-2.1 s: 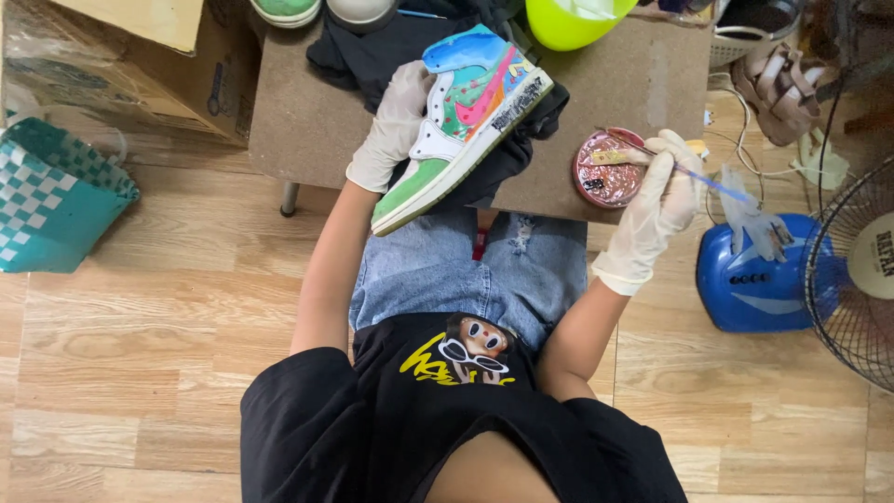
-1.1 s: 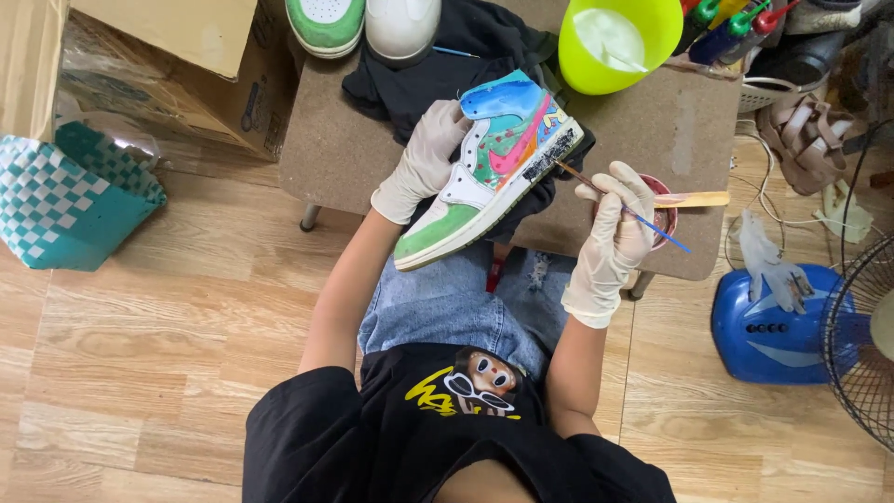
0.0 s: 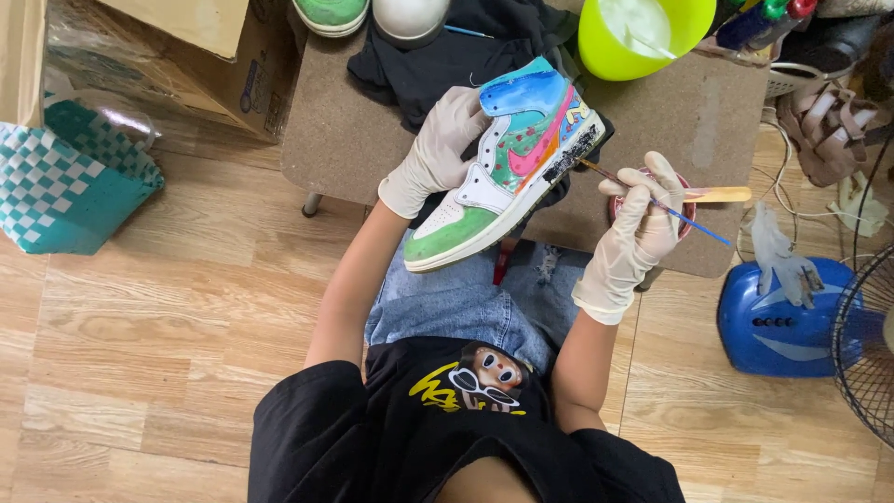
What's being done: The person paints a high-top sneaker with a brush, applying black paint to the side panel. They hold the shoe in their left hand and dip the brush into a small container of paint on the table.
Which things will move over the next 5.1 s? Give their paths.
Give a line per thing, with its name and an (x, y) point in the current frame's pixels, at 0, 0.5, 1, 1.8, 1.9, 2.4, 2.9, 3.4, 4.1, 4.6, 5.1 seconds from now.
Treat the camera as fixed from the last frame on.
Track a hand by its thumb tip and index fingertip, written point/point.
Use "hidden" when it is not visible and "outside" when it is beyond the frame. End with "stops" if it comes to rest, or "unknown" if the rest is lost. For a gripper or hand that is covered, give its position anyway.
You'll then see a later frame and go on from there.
thin blue-handled paintbrush: (655, 203) (649, 204) (645, 203) (636, 204) (635, 203) (630, 203) (627, 193) (633, 191) (634, 200) (635, 209) (643, 210)
right hand: (642, 188)/(629, 176) (632, 187)/(625, 174) (628, 187)/(616, 177) (621, 189)/(611, 177) (620, 190)/(605, 181) (614, 192)/(592, 191) (622, 183)/(597, 183) (625, 180)/(600, 179) (621, 187)/(604, 180) (623, 191)/(608, 179) (632, 191)/(618, 176)

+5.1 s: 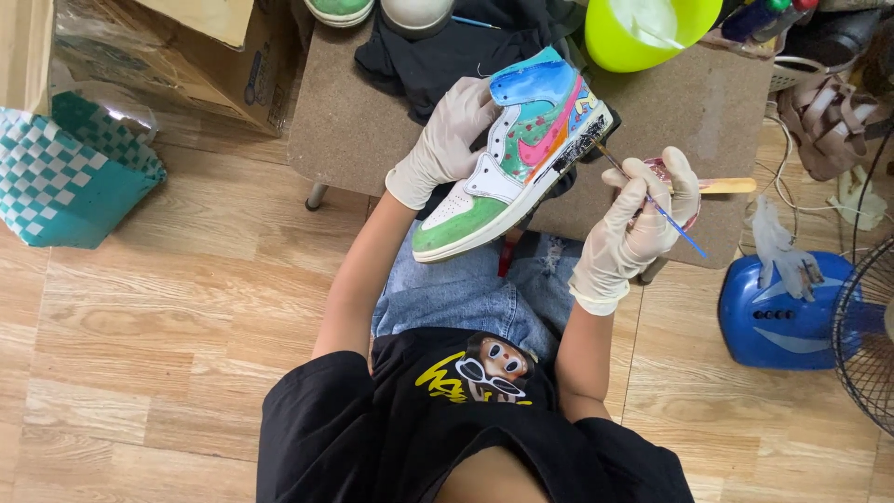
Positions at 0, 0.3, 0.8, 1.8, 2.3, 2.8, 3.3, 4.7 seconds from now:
thin blue-handled paintbrush: (651, 200) (639, 194) (633, 197) (732, 210) (714, 209) (706, 207) (693, 200) (711, 217)
right hand: (640, 180)/(626, 166) (630, 178)/(618, 166) (622, 183)/(609, 171) (730, 203)/(710, 200) (713, 201)/(700, 195) (703, 199)/(699, 196) (675, 196)/(683, 196) (703, 211)/(698, 205)

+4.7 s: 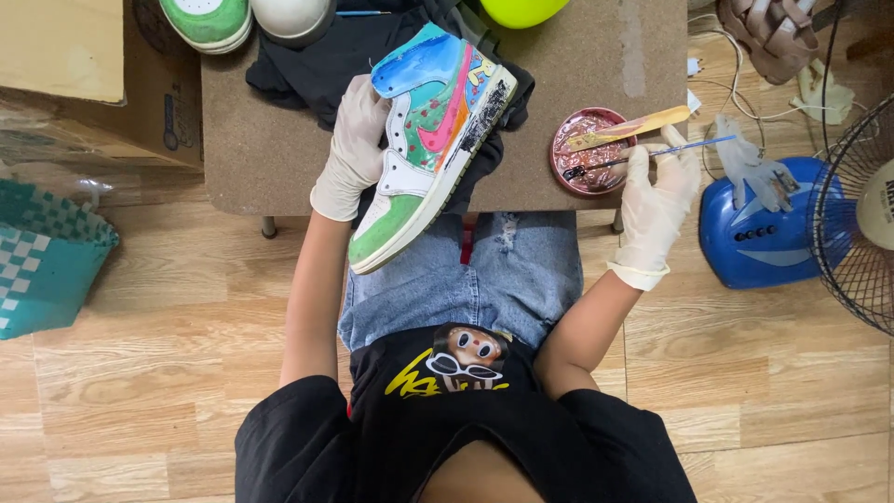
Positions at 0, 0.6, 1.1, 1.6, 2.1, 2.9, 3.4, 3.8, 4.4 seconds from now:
thin blue-handled paintbrush: (651, 155) (639, 151) (658, 153) (682, 160) (613, 141) (561, 127) (556, 129) stops
right hand: (641, 151)/(636, 146) (617, 149)/(625, 152) (648, 146)/(639, 147) (672, 153)/(654, 150) (611, 126)/(599, 111) (545, 118)/(532, 119) (533, 124)/(516, 129) stops

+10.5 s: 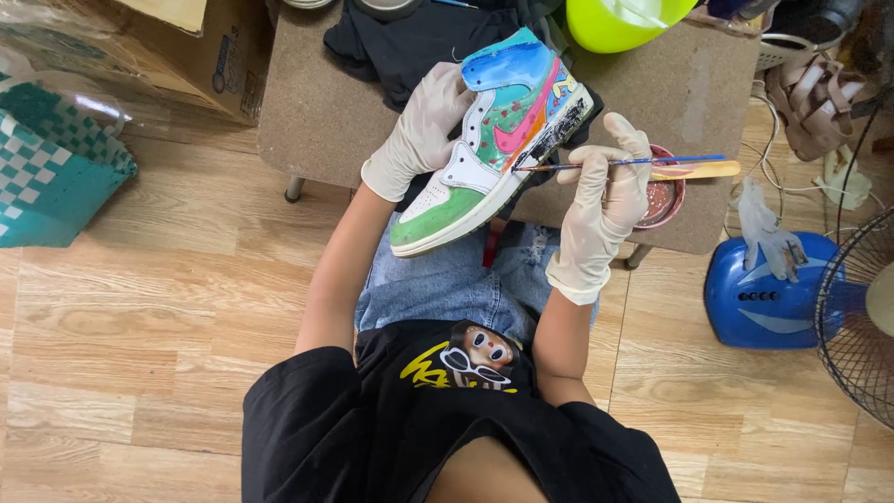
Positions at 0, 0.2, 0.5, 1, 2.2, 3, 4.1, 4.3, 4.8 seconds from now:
thin blue-handled paintbrush: (620, 162) (615, 161) (615, 159) (624, 160) (622, 163) (623, 161) (647, 171) (644, 167) (633, 162)
right hand: (602, 155)/(579, 151) (598, 154)/(576, 154) (598, 152)/(584, 144) (603, 151)/(581, 155) (600, 154)/(579, 156) (601, 153)/(579, 157) (626, 156)/(604, 151) (629, 153)/(620, 140) (614, 150)/(604, 137)

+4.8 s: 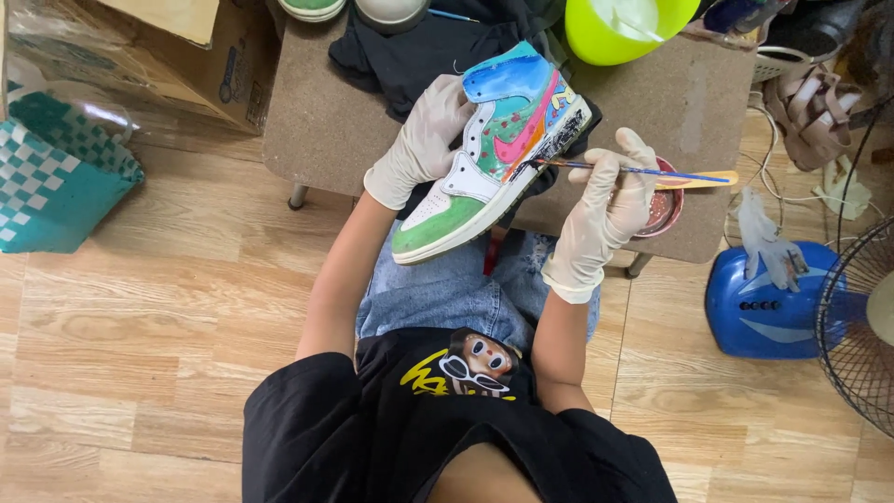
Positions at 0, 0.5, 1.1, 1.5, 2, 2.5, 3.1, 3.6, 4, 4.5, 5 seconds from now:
colorful painted high-top sneaker: (494, 149) (496, 150) (494, 151) (497, 151) (498, 149) (505, 167) (517, 178) (511, 172) (503, 170) (495, 167) (494, 165)
thin blue-handled paintbrush: (631, 170) (656, 183) (809, 266) (814, 270) (835, 292) (717, 218) (696, 204) (687, 199) (725, 205) (644, 162) (633, 158)
left hand: (479, 153)/(499, 102) (491, 123)/(515, 94) (472, 105)/(492, 94) (479, 140)/(500, 109) (493, 113)/(486, 144) (534, 138)/(517, 135) (525, 167)/(520, 159) (527, 149)/(518, 174) (516, 146)/(504, 178) (505, 140)/(498, 165) (498, 143)/(493, 161)
right hand: (612, 159)/(603, 146) (644, 162)/(629, 154) (814, 251)/(790, 230) (817, 257)/(794, 237) (831, 270)/(799, 252) (716, 207)/(697, 209) (689, 195)/(681, 194) (673, 188)/(671, 191) (716, 193)/(713, 182) (629, 149)/(614, 141) (620, 149)/(612, 131)

